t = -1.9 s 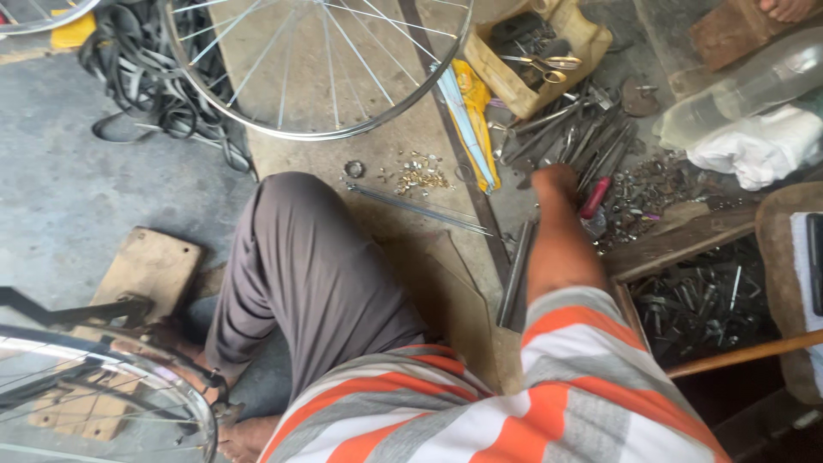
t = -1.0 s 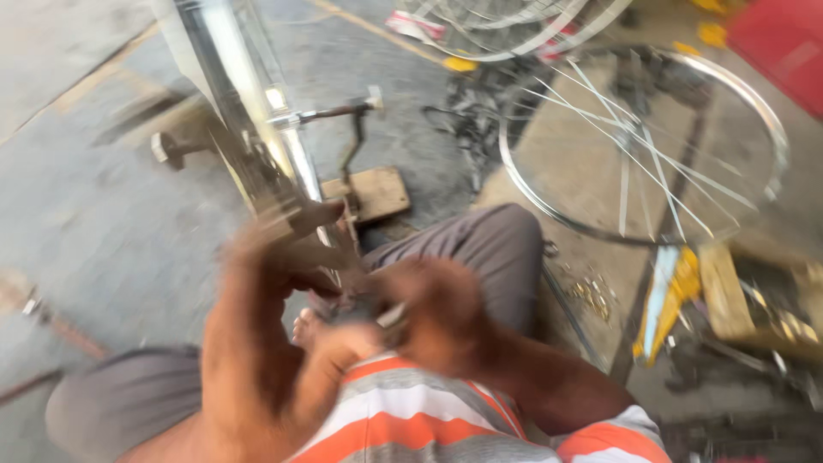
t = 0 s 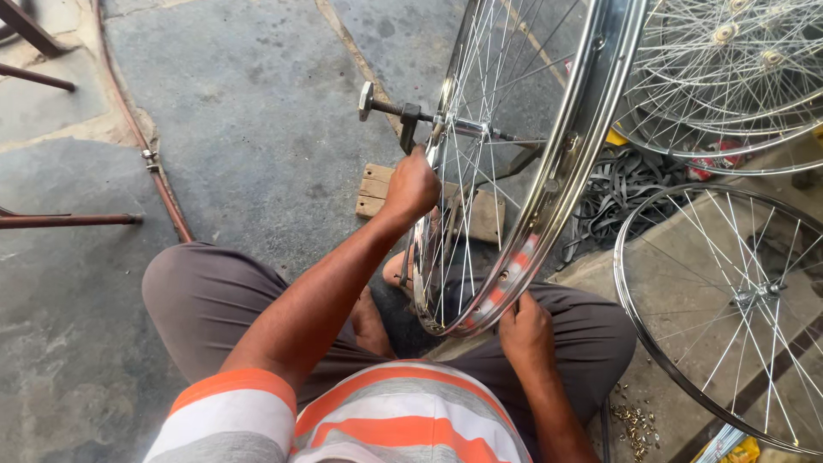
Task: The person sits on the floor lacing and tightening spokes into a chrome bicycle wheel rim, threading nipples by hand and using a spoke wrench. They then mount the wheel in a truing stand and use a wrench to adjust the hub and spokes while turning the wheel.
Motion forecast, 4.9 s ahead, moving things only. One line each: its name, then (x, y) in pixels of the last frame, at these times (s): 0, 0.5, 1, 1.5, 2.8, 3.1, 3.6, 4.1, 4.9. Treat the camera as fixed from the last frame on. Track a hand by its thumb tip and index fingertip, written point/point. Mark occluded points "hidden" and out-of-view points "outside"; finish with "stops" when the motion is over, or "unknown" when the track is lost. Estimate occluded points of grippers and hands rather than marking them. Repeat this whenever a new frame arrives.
silver groove-joint pliers: (432, 144) (433, 141) (425, 144) hidden (427, 142) (378, 213) (312, 173) (268, 188) (268, 188)
left hand: (423, 166)/(425, 154) (427, 159)/(419, 160) (423, 152)/(418, 161) (414, 161)/(419, 165) (425, 160)/(416, 148) (387, 216)/(378, 214) (322, 157)/(306, 143) outside outside
right hand: (501, 295)/(509, 298) (491, 271)/(492, 268) (489, 241)/(485, 228) (497, 180)/(503, 168) (495, 153)/(480, 155) (517, 168)/(514, 168) (519, 140)/(522, 115) (518, 148)/(517, 116) (554, 139)/(535, 122)

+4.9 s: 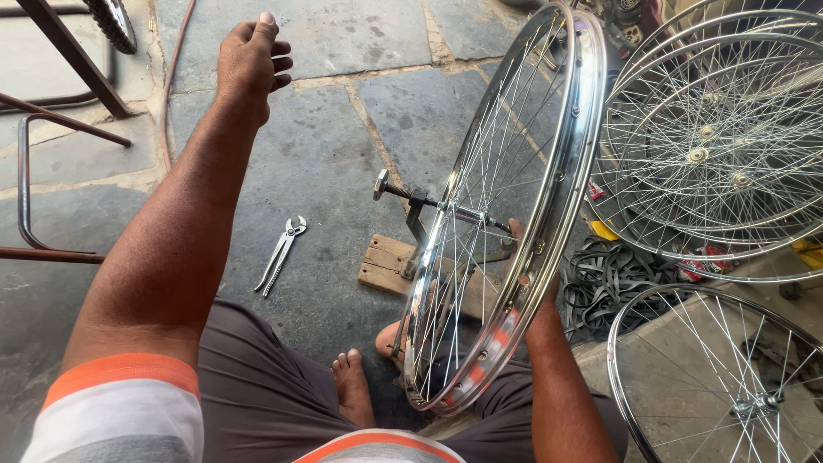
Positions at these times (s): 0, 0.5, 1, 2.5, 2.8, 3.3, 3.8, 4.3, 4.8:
left hand: (270, 5)/(281, 18) (283, 20)/(298, 37) (294, 33)/(307, 50) (294, 35)/(298, 46) outside/(281, 4) (295, 11)/(320, 43) (329, 62)/(337, 74) (370, 97)/(371, 103) (372, 82)/(380, 98)
right hand: (548, 237)/(530, 220) (522, 251)/(527, 230) (530, 241)/(522, 218) (532, 257)/(526, 254) (530, 252)/(523, 249) (528, 255)/(520, 253) (527, 253)/(517, 252) stops

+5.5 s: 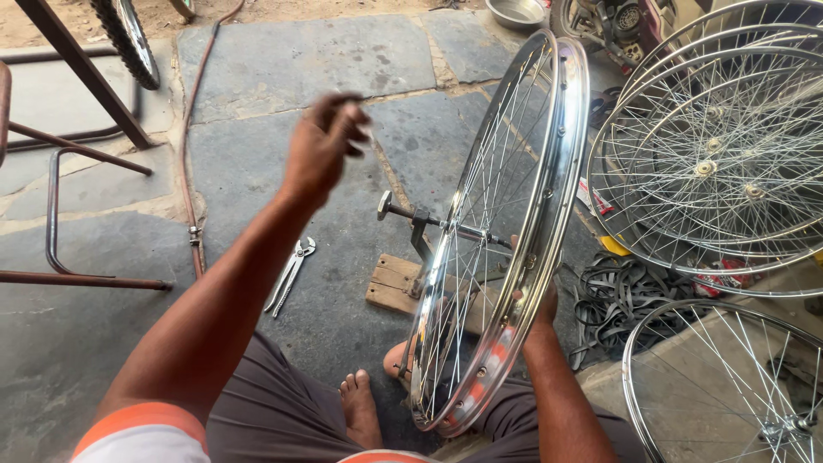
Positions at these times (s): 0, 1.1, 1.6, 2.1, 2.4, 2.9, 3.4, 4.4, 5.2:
dark steel pliers: hidden hidden hidden (322, 81) (279, 262) (348, 422) (341, 346) (428, 259) hidden
left hand: (346, 101)/(356, 97) (328, 12)/(328, 18) unknown
right hand: (535, 265)/(523, 250) (527, 276)/(524, 255) (524, 275)/(521, 250) (524, 273)/(525, 251) (513, 274)/(532, 243) (523, 277)/(529, 240) (497, 336)/(493, 315) (469, 350)/(469, 339) (491, 282)/(500, 266)

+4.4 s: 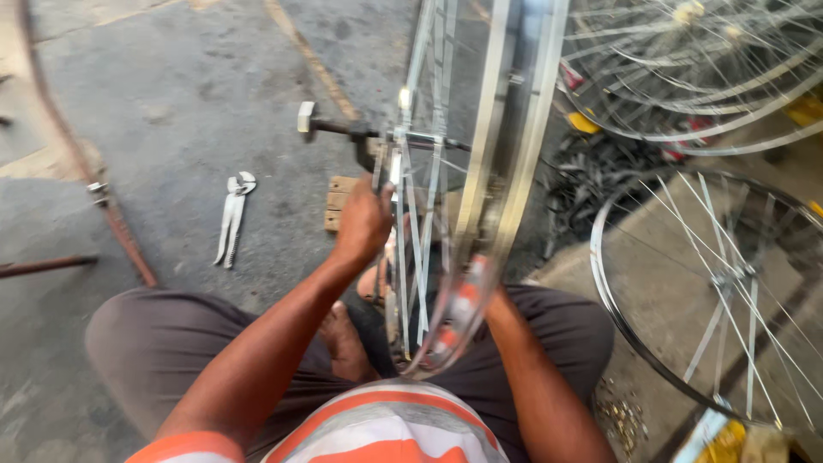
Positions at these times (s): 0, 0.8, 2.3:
small steel spanner: hidden (456, 174) (439, 155)
left hand: (390, 184)/(375, 177) (371, 197)/(374, 203) (373, 184)/(381, 199)
right hand: (439, 260)/(439, 248) (452, 190)/(460, 169) (434, 159)/(434, 154)

